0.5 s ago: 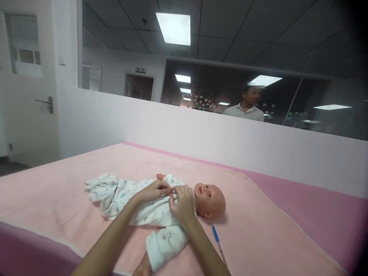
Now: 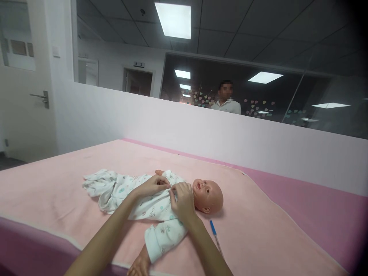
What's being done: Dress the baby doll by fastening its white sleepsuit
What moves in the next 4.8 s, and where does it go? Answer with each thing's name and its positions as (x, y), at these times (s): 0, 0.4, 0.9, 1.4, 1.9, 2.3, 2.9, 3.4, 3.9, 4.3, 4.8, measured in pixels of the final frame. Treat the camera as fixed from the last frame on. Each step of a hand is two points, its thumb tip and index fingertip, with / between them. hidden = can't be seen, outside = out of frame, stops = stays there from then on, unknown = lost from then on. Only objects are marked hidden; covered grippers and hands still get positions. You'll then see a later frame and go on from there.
right hand: (172, 192)/(172, 193) (172, 188)/(171, 189) (175, 187)/(171, 187) (172, 189)/(171, 187) (169, 191)/(168, 189) (171, 189)/(169, 189) (173, 187)/(170, 189) (172, 191)/(170, 190) (159, 190)/(158, 189) (156, 193)/(156, 192) (157, 189)/(157, 190)

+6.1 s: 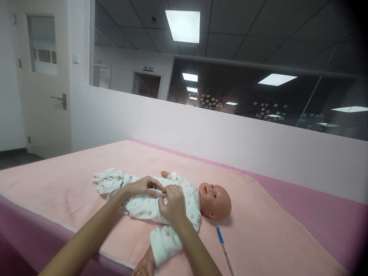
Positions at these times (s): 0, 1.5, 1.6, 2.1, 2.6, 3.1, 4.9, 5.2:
thin clear thermometer with blue cap: (224, 248) (224, 248) (224, 248) (224, 248) (224, 248) (224, 248) (233, 233) (208, 172)
left hand: (159, 198)/(164, 193) (159, 195)/(161, 195) (159, 195)/(161, 194) (159, 195)/(160, 193) (159, 190)/(161, 191) (160, 189)/(161, 190) (178, 169)/(179, 167) (191, 174)/(193, 170)
right hand: (164, 195)/(164, 196) (165, 191)/(165, 194) (165, 191)/(165, 194) (166, 190)/(164, 193) (162, 193)/(162, 191) (161, 192)/(162, 192) (251, 232)/(247, 235) (227, 177)/(221, 180)

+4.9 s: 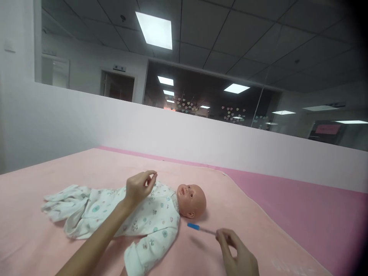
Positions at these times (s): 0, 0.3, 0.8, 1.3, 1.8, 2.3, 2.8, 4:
thin clear thermometer with blue cap: (206, 231) (183, 177) (172, 187) (168, 195) (169, 197) (171, 192) (171, 194) (183, 169)
left hand: (154, 178)/(155, 176) (168, 180)/(170, 176) (158, 182)/(162, 184) (152, 188)/(153, 199) (156, 185)/(153, 201) (158, 186)/(159, 196) (158, 187)/(159, 197) (149, 178)/(150, 176)
right hand: (221, 225)/(219, 228) (200, 178)/(196, 182) (184, 188)/(179, 192) (183, 193)/(178, 202) (185, 193)/(180, 200) (187, 193)/(181, 195) (182, 190)/(181, 202) (192, 161)/(200, 170)

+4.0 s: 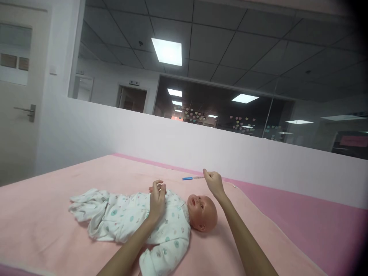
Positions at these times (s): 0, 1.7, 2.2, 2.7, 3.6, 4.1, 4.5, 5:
thin clear thermometer with blue cap: (195, 178) (186, 185) (213, 254) (211, 256) (211, 253) stops
right hand: (203, 170)/(211, 180) (193, 168)/(199, 183) (218, 254)/(222, 273) outside/(215, 262) (182, 206)/(177, 200) (182, 205)/(176, 199) (183, 203)/(179, 199) (174, 208)/(171, 204)

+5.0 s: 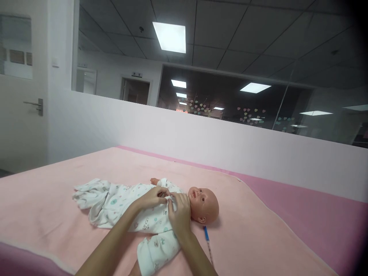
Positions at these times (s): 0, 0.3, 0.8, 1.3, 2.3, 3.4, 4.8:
left hand: (168, 201)/(170, 201) (169, 200)/(170, 200) (163, 203)/(166, 200) (165, 194)/(166, 192) (167, 199)/(172, 194) (154, 205)/(160, 196) (146, 203)/(152, 194)
right hand: (172, 200)/(169, 196) (173, 201)/(168, 199) (173, 201)/(168, 200) (171, 202)/(165, 205) (173, 200)/(170, 195) (175, 202)/(172, 197) (153, 202)/(148, 199)

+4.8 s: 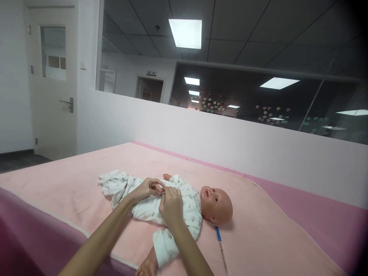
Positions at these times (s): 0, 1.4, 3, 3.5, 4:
thin clear thermometer with blue cap: (221, 248) (221, 248) hidden (194, 187) hidden
left hand: (161, 195)/(166, 187) (162, 193)/(165, 185) (188, 198)/(189, 194) (182, 176)/(184, 179) (183, 177)/(185, 182)

